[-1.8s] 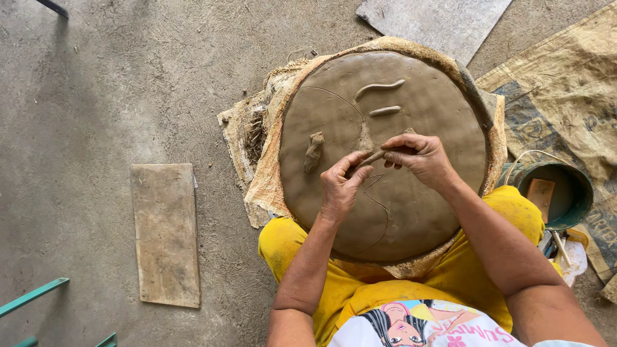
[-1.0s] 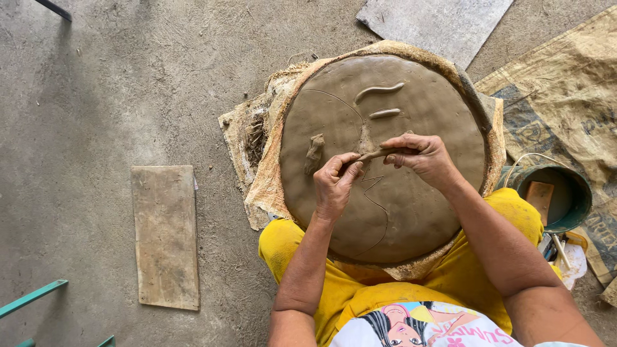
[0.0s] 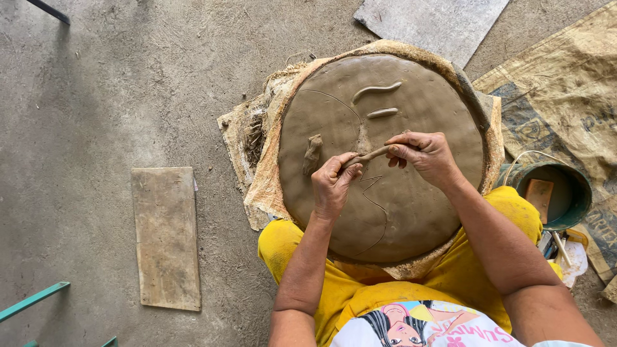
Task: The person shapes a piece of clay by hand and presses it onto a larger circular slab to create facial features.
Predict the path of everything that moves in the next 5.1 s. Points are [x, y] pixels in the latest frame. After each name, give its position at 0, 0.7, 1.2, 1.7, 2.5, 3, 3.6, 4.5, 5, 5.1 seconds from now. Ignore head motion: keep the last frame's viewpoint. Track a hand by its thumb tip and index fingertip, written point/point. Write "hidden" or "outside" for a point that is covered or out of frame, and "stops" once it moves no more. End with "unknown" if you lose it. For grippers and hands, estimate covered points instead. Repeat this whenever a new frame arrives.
thin rolled clay strip: [370, 155] [370, 160] [368, 158] [370, 160] [369, 162] [371, 162] [370, 164] [371, 173] stops
left hand: [360, 165]/[356, 152] [356, 169]/[349, 150] [365, 167]/[359, 154] [364, 165]/[360, 153] [370, 167]/[365, 157] [374, 169]/[368, 157] [372, 169]/[367, 160] [366, 185]/[362, 179] [369, 186]/[363, 184] [369, 186]/[362, 184]
right hand: [393, 147]/[387, 142] [394, 151]/[388, 141] [387, 157]/[382, 148] [382, 164]/[378, 147] [382, 166]/[377, 154] [380, 164]/[377, 155] [379, 167]/[375, 155] [379, 167]/[375, 157] [376, 160]/[373, 152] [375, 160]/[374, 153]

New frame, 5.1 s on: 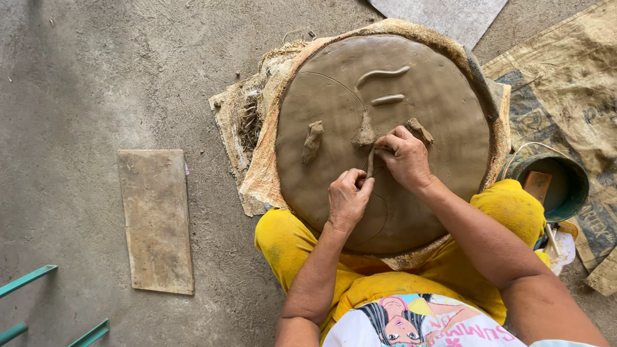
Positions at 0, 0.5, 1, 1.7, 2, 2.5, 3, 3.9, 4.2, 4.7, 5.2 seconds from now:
thin rolled clay strip: [370, 164] [368, 166] [367, 167] [368, 166] [368, 167] [371, 168] [369, 169] [369, 172] [369, 172] [365, 175] [362, 176]
left hand: [372, 179]/[365, 177] [368, 180]/[355, 175] [366, 183]/[351, 181] [367, 183]/[354, 183] [368, 184]/[356, 177] [373, 186]/[366, 175] [371, 184]/[364, 173] [370, 185]/[359, 178] [368, 184]/[357, 180] stops
right hand: [379, 151]/[378, 144] [378, 151]/[380, 147] [376, 152]/[384, 145] [378, 153]/[385, 143] [377, 154]/[384, 145] [375, 156]/[376, 151] [375, 155]/[375, 151] [381, 160]/[370, 155] [381, 161]/[368, 156] [380, 164]/[369, 162] [376, 170]/[369, 168]

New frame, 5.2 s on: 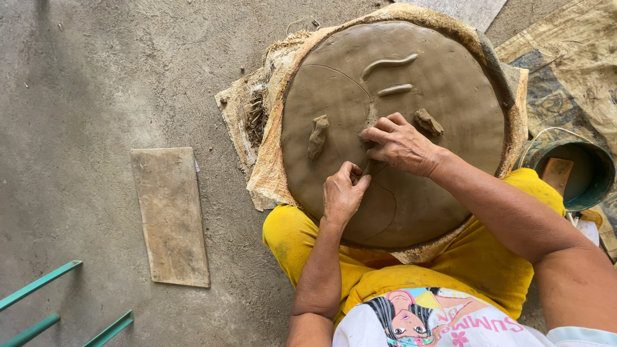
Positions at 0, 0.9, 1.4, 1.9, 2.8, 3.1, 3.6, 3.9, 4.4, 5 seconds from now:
thin rolled clay strip: [367, 168] [367, 171] [343, 173] [307, 142] [320, 134] stops
left hand: [369, 177]/[358, 174] [368, 177]/[360, 173] [344, 180]/[337, 173] [311, 138]/[306, 132] [321, 139]/[315, 134] stops
right hand: [381, 161]/[374, 159] [379, 168]/[372, 164] [378, 169]/[374, 165] [391, 183]/[367, 162] [399, 166]/[378, 145] [397, 167]/[377, 148] [396, 172]/[372, 156] [401, 167]/[375, 150] [403, 161]/[380, 143] [398, 162]/[383, 141]

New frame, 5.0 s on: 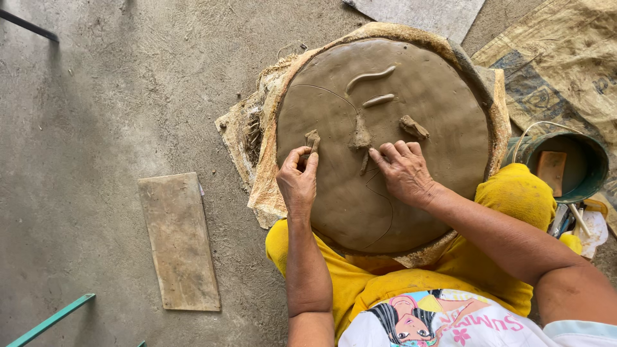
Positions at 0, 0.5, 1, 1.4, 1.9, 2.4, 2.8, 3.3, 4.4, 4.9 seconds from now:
thin rolled clay strip: [313, 148] [314, 147] [315, 148] [366, 163] [368, 160] [372, 156] [372, 159] [374, 161] [371, 171] [372, 171]
left hand: [315, 153]/[310, 149] [315, 153]/[310, 149] [315, 154]/[310, 150] [357, 168]/[353, 155] [364, 161]/[363, 154] [368, 164]/[365, 152] [371, 165]/[367, 148] [378, 165]/[375, 152] [363, 182]/[357, 171] [370, 176]/[364, 164]
right hand: [389, 169]/[372, 150] [386, 173]/[371, 154] [385, 181]/[370, 161] [379, 169]/[374, 146] [380, 164]/[376, 152] [380, 160]/[375, 152] [380, 160]/[377, 153] [380, 163]/[377, 156] [383, 172]/[381, 166] [382, 174]/[380, 164]

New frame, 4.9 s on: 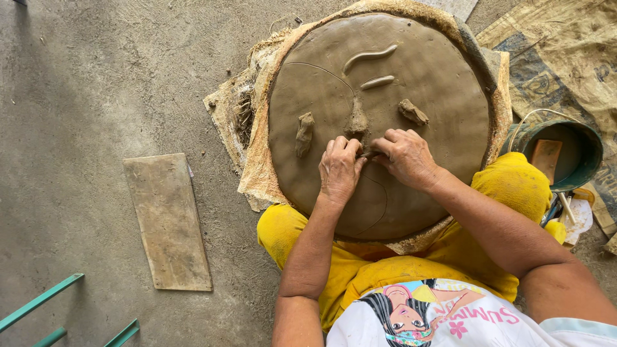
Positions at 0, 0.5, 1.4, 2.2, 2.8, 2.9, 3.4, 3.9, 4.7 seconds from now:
left hand: [366, 161]/[360, 148] [365, 161]/[360, 151] [376, 156]/[371, 153] [347, 157]/[341, 149] [360, 161]/[353, 158] [359, 161]/[353, 157] [361, 158]/[351, 155] [363, 157]/[352, 153] [371, 158]/[358, 150]
right hand: [378, 159]/[376, 149] [389, 159]/[382, 152] [394, 151]/[395, 150] [403, 172]/[388, 149] [405, 155]/[396, 140] [406, 155]/[397, 139] [404, 161]/[393, 150] [393, 176]/[376, 153] [392, 165]/[378, 151]

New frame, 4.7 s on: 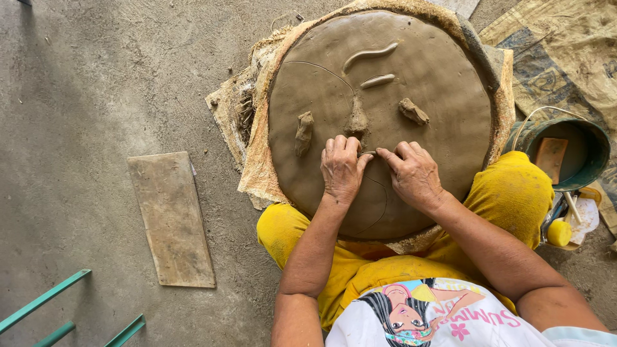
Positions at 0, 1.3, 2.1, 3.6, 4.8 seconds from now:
left hand: [371, 157]/[358, 149] [333, 144]/[324, 144] [341, 149]/[331, 146] [361, 162]/[346, 154] [337, 146]/[325, 148]
right hand: [393, 164]/[378, 150] [394, 170]/[383, 154] [393, 168]/[384, 156] [391, 171]/[384, 159] [372, 169]/[370, 140]

